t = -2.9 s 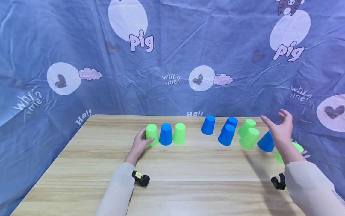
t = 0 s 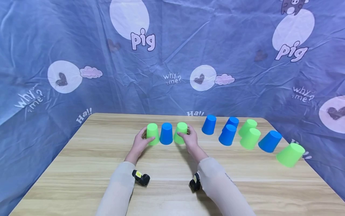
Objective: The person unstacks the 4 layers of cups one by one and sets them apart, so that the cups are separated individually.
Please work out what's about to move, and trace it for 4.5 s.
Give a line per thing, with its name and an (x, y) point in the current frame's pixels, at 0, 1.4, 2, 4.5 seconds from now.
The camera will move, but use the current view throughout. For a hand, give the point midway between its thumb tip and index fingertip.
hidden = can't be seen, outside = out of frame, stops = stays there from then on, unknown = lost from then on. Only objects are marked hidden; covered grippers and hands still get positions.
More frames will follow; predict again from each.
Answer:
green plastic cup: (181, 133) (206, 132) (225, 135) (268, 154)
right hand: (184, 129) (211, 129) (231, 131) (279, 146)

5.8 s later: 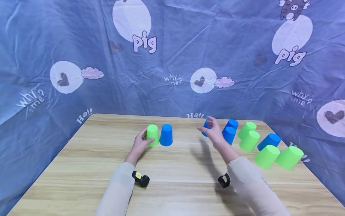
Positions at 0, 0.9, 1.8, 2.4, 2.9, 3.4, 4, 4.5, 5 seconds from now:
blue plastic cup: (167, 135) (167, 135) (166, 135) (169, 134) (178, 131) (196, 129) (220, 133) (229, 142) (232, 148)
right hand: (208, 122) (173, 132) (170, 132) (174, 130) (184, 128) (203, 126) (227, 130) (238, 139) (242, 144)

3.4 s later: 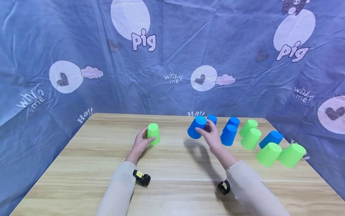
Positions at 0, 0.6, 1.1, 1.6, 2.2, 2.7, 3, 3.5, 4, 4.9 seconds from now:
blue plastic cup: (197, 127) (221, 131) (231, 140) (233, 146) (236, 150) stops
right hand: (203, 124) (228, 128) (239, 137) (243, 142) (246, 147) (247, 148) (247, 147) (246, 138) (236, 122) (184, 124)

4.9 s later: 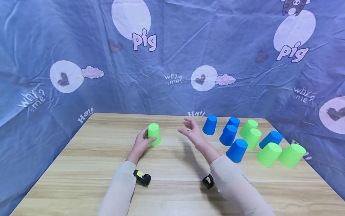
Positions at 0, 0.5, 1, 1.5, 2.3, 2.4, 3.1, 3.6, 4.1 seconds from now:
green plastic cup: (154, 134) (154, 134) (154, 134) (154, 134) (154, 135) (155, 135) (170, 127) (189, 125) (203, 130)
right hand: (185, 124) (167, 128) (160, 131) (158, 133) (157, 132) (157, 132) (174, 125) (194, 123) (209, 128)

